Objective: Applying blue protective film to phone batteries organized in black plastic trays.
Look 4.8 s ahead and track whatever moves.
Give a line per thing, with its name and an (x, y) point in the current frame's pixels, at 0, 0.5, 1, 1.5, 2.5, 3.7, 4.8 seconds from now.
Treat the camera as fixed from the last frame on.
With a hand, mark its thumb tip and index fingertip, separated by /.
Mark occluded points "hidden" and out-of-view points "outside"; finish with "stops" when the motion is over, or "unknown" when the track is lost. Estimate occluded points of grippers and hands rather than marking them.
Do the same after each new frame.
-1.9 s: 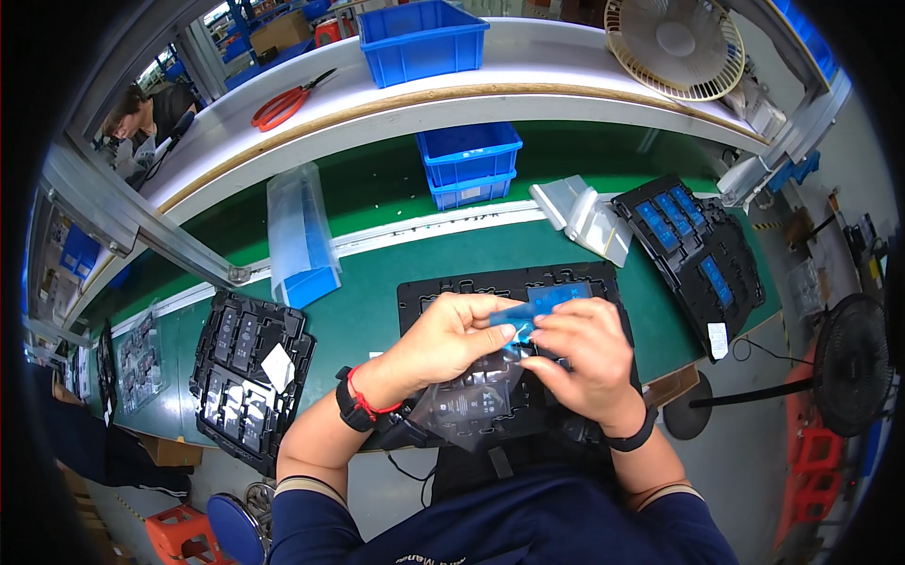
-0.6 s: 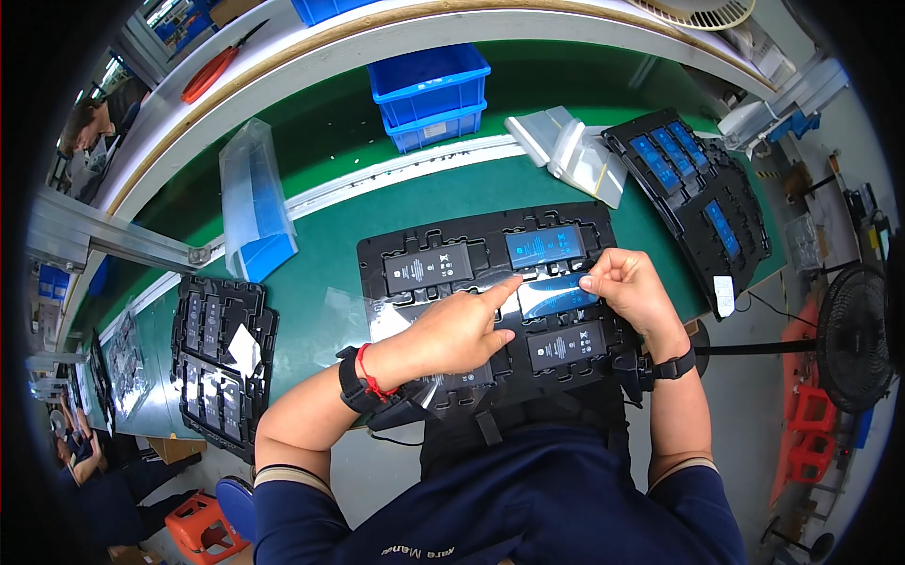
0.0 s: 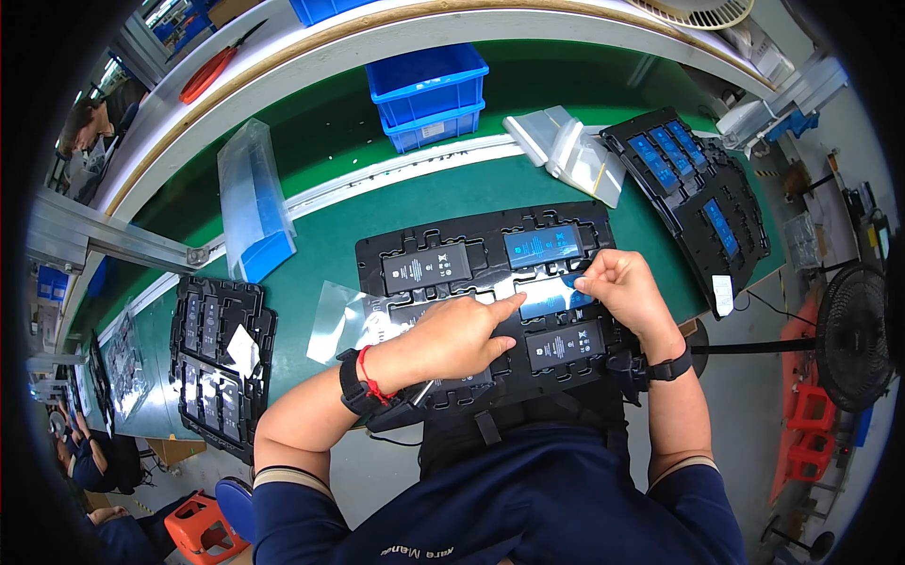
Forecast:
clear plastic backing sheet: (353, 322) (371, 327) (364, 330) (365, 325) (349, 319) (631, 374) hidden
left hand: (510, 345)/(520, 296) (508, 346)/(520, 299) (506, 332)/(505, 276) (500, 336)/(507, 269) (509, 347)/(523, 302) (488, 348)/(493, 322) (278, 254)/(272, 244)
right hand: (578, 284)/(589, 287) (582, 291)/(590, 288) (593, 282)/(604, 285) (583, 282)/(598, 288) (577, 284)/(592, 289) (685, 369)/(674, 363) (627, 319)/(623, 319)

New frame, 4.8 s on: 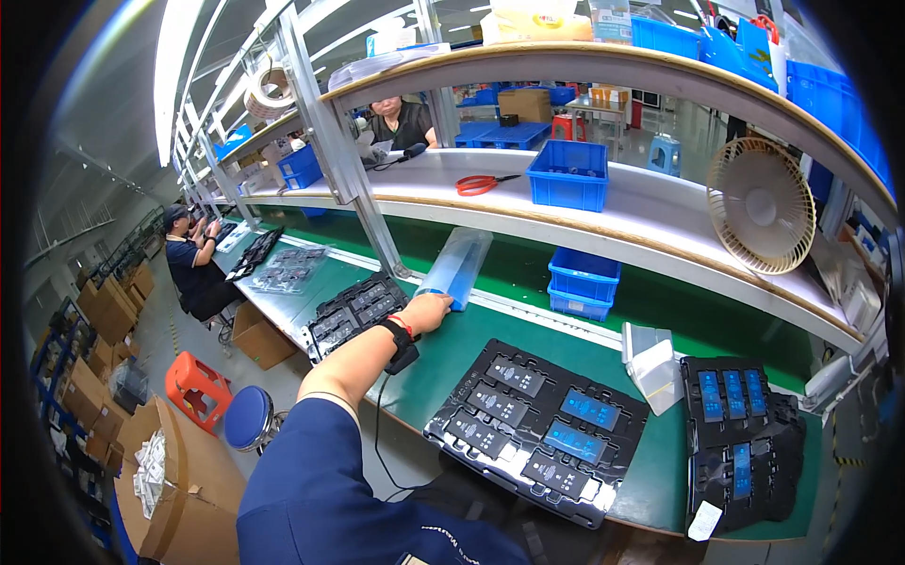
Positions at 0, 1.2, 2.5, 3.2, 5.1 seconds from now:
clear sheet carrying blue films: hidden (448, 281) (559, 408) (537, 302) (547, 338)
blue protective film: hidden hidden hidden (579, 469) (546, 461)
left hand: (447, 313)/(448, 306) (451, 270)/(443, 274) (552, 390)/(563, 391) (523, 297)/(531, 286) (538, 330)/(559, 294)
right hand: (643, 549)/(640, 548) outside (586, 423)/(597, 414) (609, 478)/(613, 484) (585, 445)/(610, 434)

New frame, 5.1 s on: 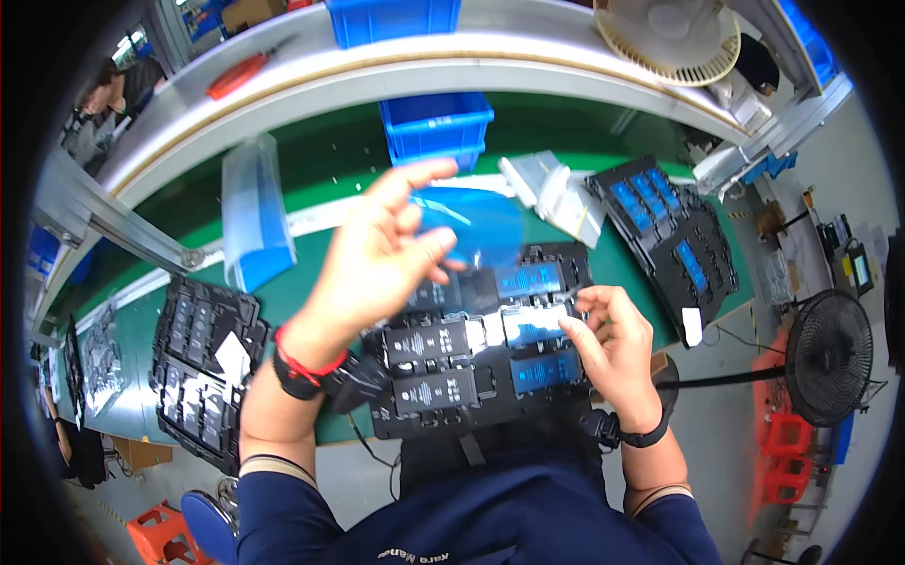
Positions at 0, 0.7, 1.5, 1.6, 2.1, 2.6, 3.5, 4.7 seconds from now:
clear sheet carrying blue films: (470, 230) (469, 270) (218, 138) (217, 138) (239, 136) (251, 135) (266, 137) (282, 135)
left hand: (454, 226)/(450, 159) (465, 244)/(455, 253) (202, 149)/(198, 107) (197, 153)/(192, 104) (222, 148)/(215, 94) (234, 149)/(226, 92) (250, 152)/(247, 94) (265, 151)/(261, 95)
right hand: (564, 323)/(585, 298) (533, 255)/(540, 253) (457, 263)/(466, 262) (454, 267)/(462, 266) (455, 269)/(465, 268) (452, 272)/(460, 270) (453, 285)/(462, 277) (453, 273)/(462, 276)

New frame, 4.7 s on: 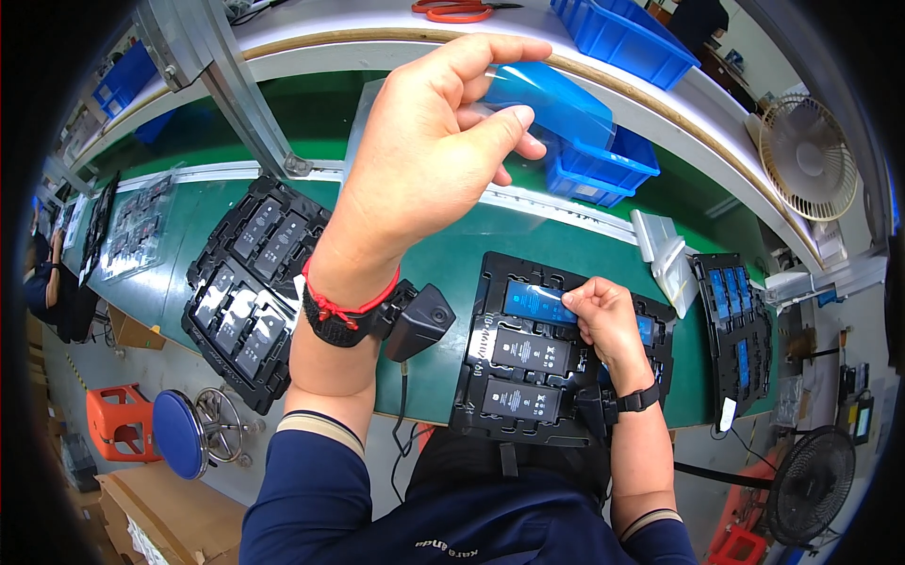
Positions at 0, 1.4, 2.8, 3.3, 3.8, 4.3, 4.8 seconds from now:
clear sheet carrying blue films: (554, 110) (601, 163) (558, 143) (570, 149) (575, 149) (573, 145) (618, 277)
left hand: (536, 115)/(542, 57) (582, 178)/(586, 90) (548, 133)/(560, 111) (554, 146)/(569, 121) (559, 152)/(577, 129) (558, 151)/(574, 84) (613, 262)/(618, 258)
right hand: (565, 297)/(572, 303) (618, 281)/(646, 258) (553, 341)/(562, 350) (552, 341)/(562, 350) (548, 346)/(555, 350) (562, 342)/(583, 327) (635, 308)/(649, 294)

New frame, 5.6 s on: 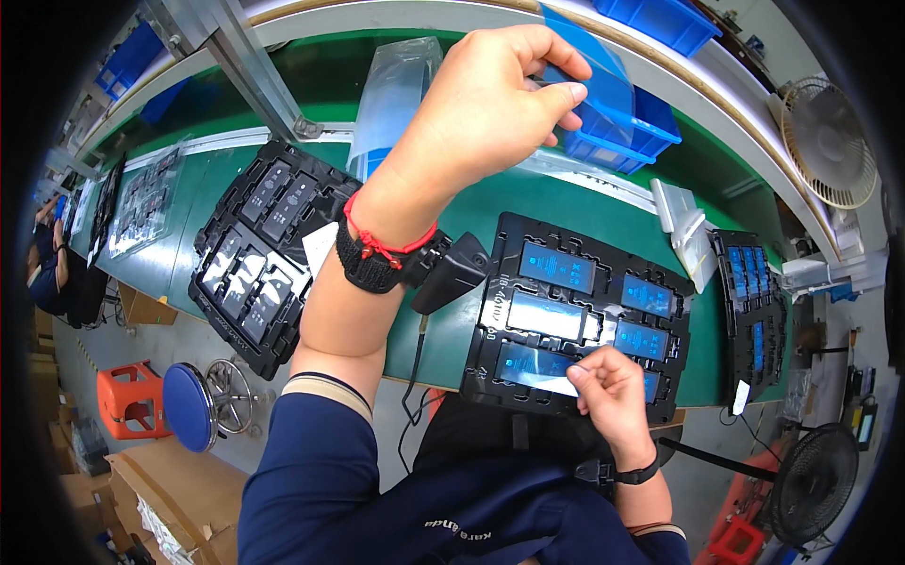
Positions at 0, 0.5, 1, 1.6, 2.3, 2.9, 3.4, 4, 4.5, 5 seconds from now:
black tray with four batteries and white label: (751, 308) (751, 308) (751, 308) (751, 308) (751, 314) (744, 313) (737, 327) (614, 311) (608, 311) (583, 337)
clear sheet carrying blue films: (591, 92) (595, 117) (599, 117) (609, 103) (588, 106) (456, 217) (462, 397) (460, 439) (484, 425) (480, 430)
left hand: (585, 95)/(578, 81) (580, 100)/(588, 88) (585, 107)/(584, 93) (597, 114)/(597, 98) (558, 120)/(565, 109) (408, 265)/(392, 201) (440, 420)/(450, 381) (449, 398)/(447, 383) (450, 367)/(471, 397) (443, 374)/(466, 396)
right hand: (574, 368)/(580, 376) (561, 368)/(569, 376) (558, 369)/(565, 377) (554, 369)/(572, 367) (734, 393)/(753, 400) (756, 391)/(752, 387) (748, 413)/(748, 402) (699, 373)/(700, 344) (693, 374)/(687, 341) (675, 368)/(671, 342)

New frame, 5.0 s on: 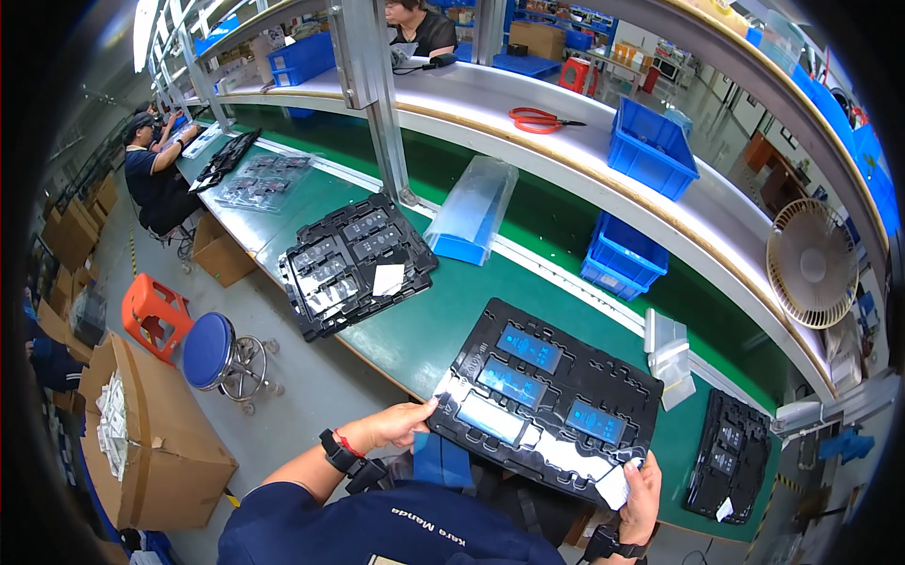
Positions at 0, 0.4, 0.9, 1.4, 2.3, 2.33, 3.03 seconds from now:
black tray with four batteries and white label: (546, 401) (580, 387) (615, 411) (550, 393) (492, 412) (489, 412) (352, 264)
clear sheet carrying blue films: (443, 460) (396, 448) (382, 445) (386, 439) (365, 435) (365, 437) (277, 314)
left hand: (434, 402)/(444, 432) (419, 416)/(424, 423) (401, 387)/(395, 416) (400, 392)/(397, 404) (374, 397)/(383, 398) (372, 396)/(382, 397) (280, 299)/(300, 292)
right hand: (628, 466)/(632, 445) (611, 459)/(614, 452) (628, 461)/(625, 451) (632, 461)/(630, 455) (597, 479)/(596, 457) (592, 479)/(597, 452) (430, 307)/(443, 282)

